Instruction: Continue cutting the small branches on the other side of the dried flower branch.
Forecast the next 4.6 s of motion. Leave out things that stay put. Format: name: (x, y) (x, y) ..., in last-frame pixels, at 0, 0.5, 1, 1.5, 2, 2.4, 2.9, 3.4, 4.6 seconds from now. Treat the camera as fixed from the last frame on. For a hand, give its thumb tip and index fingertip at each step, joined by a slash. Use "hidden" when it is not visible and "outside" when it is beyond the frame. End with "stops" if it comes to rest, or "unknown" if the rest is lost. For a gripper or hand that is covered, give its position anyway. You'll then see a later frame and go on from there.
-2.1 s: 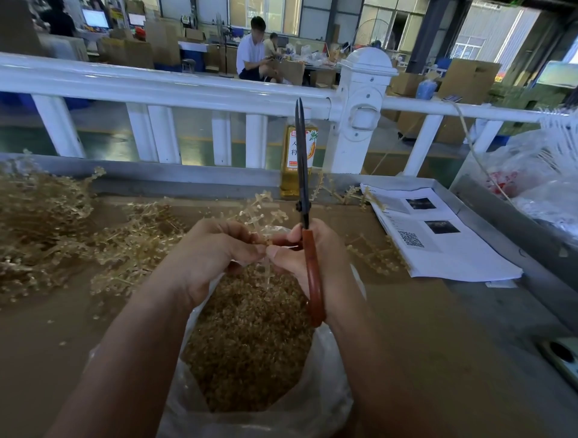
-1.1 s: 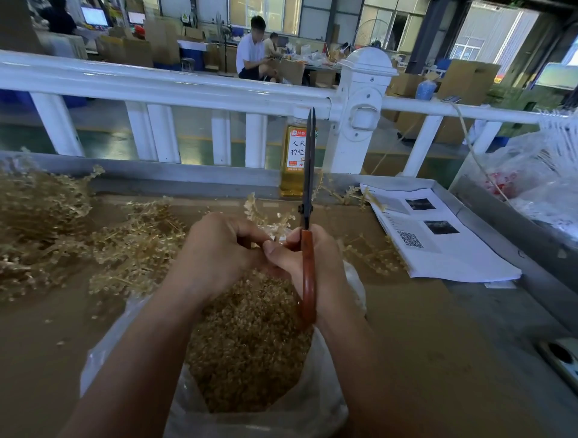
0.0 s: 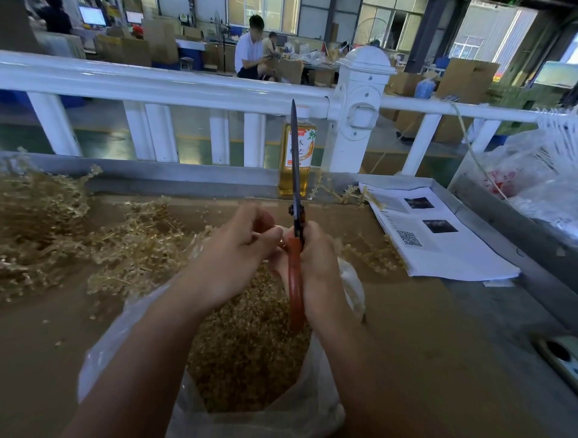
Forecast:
red-handled scissors: (297, 219) (325, 207) (307, 209) (320, 207) (317, 207) (326, 207) (337, 206) (334, 208) (277, 259)
golden dried flower branch: (275, 240) (288, 231) (269, 230) (281, 232) (274, 231) (269, 230) (274, 224) (273, 221) (234, 222)
left hand: (277, 226)/(274, 230) (296, 237)/(292, 241) (279, 234)/(284, 255) (288, 243)/(287, 253) (286, 248)/(283, 257) (278, 242)/(279, 254) (277, 227)/(278, 240) (273, 221)/(280, 236) (228, 203)/(235, 219)
right hand: (260, 236)/(279, 234) (272, 230)/(304, 223) (253, 244)/(284, 235) (266, 240)/(296, 230) (270, 234)/(292, 229) (275, 228)/(295, 225) (278, 235)/(306, 224) (273, 232)/(302, 223) (253, 263)/(273, 290)

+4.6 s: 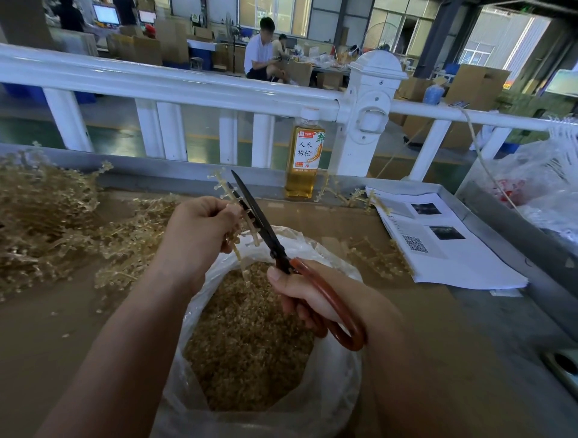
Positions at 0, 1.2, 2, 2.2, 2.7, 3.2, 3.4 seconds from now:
left hand: (235, 202)/(242, 218) (238, 209)/(242, 221) (236, 212)/(243, 226) (238, 216)/(246, 227) (243, 219)/(251, 227) stops
right hand: (259, 262)/(277, 290) (260, 260)/(263, 272) (259, 258)/(279, 278) (261, 258)/(281, 275) (257, 253)/(275, 278) (256, 253)/(264, 277) (259, 253)/(262, 273)

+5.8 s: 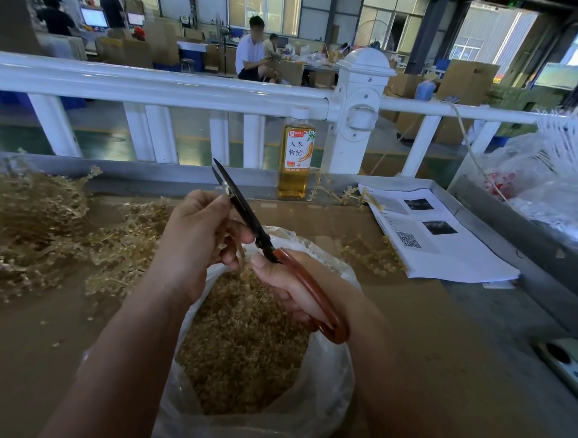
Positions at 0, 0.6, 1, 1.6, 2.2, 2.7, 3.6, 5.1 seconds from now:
red-handled scissors: (268, 249) (265, 250) (263, 252) (265, 249) (265, 250) (264, 250) (268, 247) (340, 218)
golden dried flower branch: (235, 230) (227, 231) (222, 228) (227, 230) (227, 233) (226, 231) (231, 236) (248, 240)
left hand: (226, 192)/(236, 207) (226, 201)/(228, 208) (224, 201)/(224, 206) (231, 202)/(238, 210) (232, 203)/(238, 214) (223, 195)/(230, 208) (232, 198)/(244, 213) (198, 182)/(214, 207)
right hand: (244, 258)/(240, 287) (240, 248)/(255, 281) (239, 246)/(255, 271) (238, 248)/(241, 266) (248, 256)/(241, 260) (240, 248)/(253, 276) (244, 243)/(244, 268) (282, 230)/(301, 218)

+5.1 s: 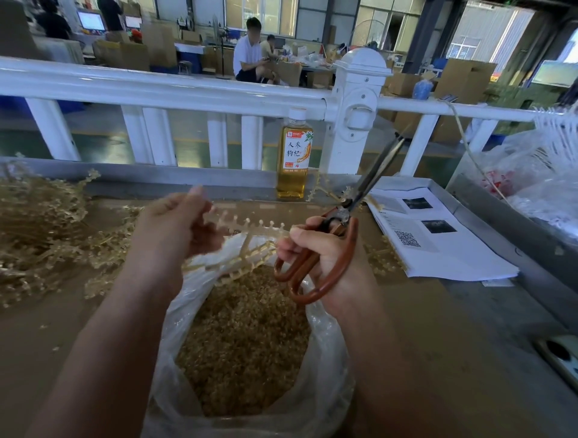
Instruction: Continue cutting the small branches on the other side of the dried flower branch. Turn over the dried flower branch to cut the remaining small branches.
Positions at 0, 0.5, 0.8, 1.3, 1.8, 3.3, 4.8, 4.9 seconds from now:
red-handled scissors: (339, 219) (346, 223) (327, 224) (323, 219) (287, 232) (261, 256) stops
golden dried flower branch: (247, 242) (263, 227) (264, 213) (260, 212) (228, 190) (204, 186) (214, 189) (214, 189)
left hand: (197, 186)/(212, 210) (274, 239)/(281, 255) (271, 223)/(281, 229) (269, 237)/(274, 233) (240, 218)/(247, 202) (226, 209)/(217, 202) (227, 207)/(225, 207) (227, 207)/(225, 208)
right hand: (281, 232)/(300, 220) (286, 224)/(303, 215) (266, 232)/(284, 223) (264, 239)/(288, 226) (255, 222)/(258, 256) (239, 259)/(238, 283) (236, 253)/(254, 282) (237, 250)/(254, 280)

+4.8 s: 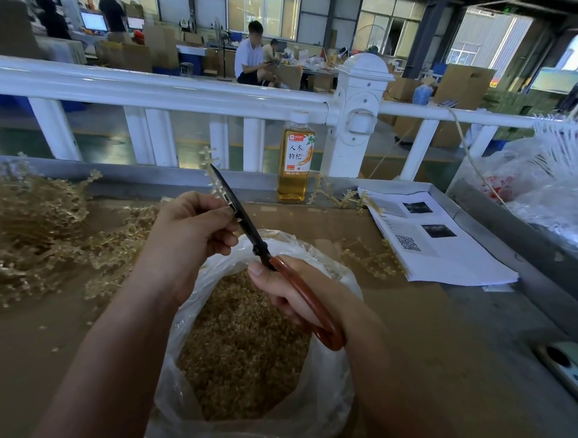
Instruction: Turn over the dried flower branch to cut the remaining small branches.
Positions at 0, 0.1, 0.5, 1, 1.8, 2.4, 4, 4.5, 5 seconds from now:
golden dried flower branch: (218, 191) (218, 190) (217, 190) (217, 191) (220, 192) (220, 192) (227, 198) (224, 201) (218, 209)
left hand: (230, 209)/(228, 209) (230, 209)/(228, 210) (228, 210)/(227, 208) (227, 207)/(229, 207) (227, 204)/(228, 211) (225, 203)/(226, 209) (229, 202)/(235, 214) (224, 199)/(215, 203) (217, 202)/(226, 210)
right hand: (239, 255)/(256, 284) (240, 252)/(256, 282) (238, 253)/(253, 279) (238, 252)/(247, 279) stops

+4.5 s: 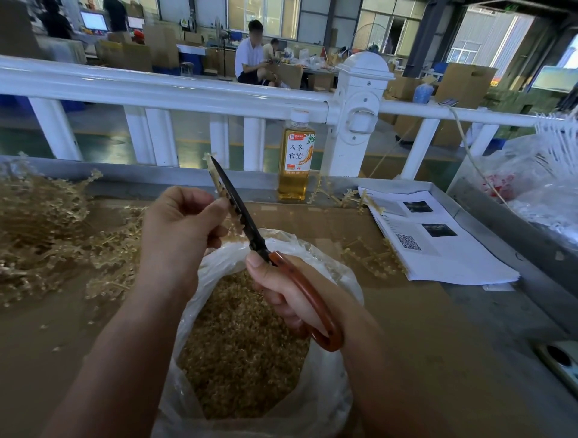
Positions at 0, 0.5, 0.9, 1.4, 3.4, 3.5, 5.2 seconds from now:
golden dried flower branch: (225, 200) (219, 209) (216, 215) (220, 216) (232, 212) stops
left hand: (224, 199)/(216, 203) (218, 202)/(226, 209) (212, 203)/(214, 214) (216, 206)/(216, 221) (228, 206)/(234, 218) (229, 206)/(234, 217) (232, 211)/(232, 212)

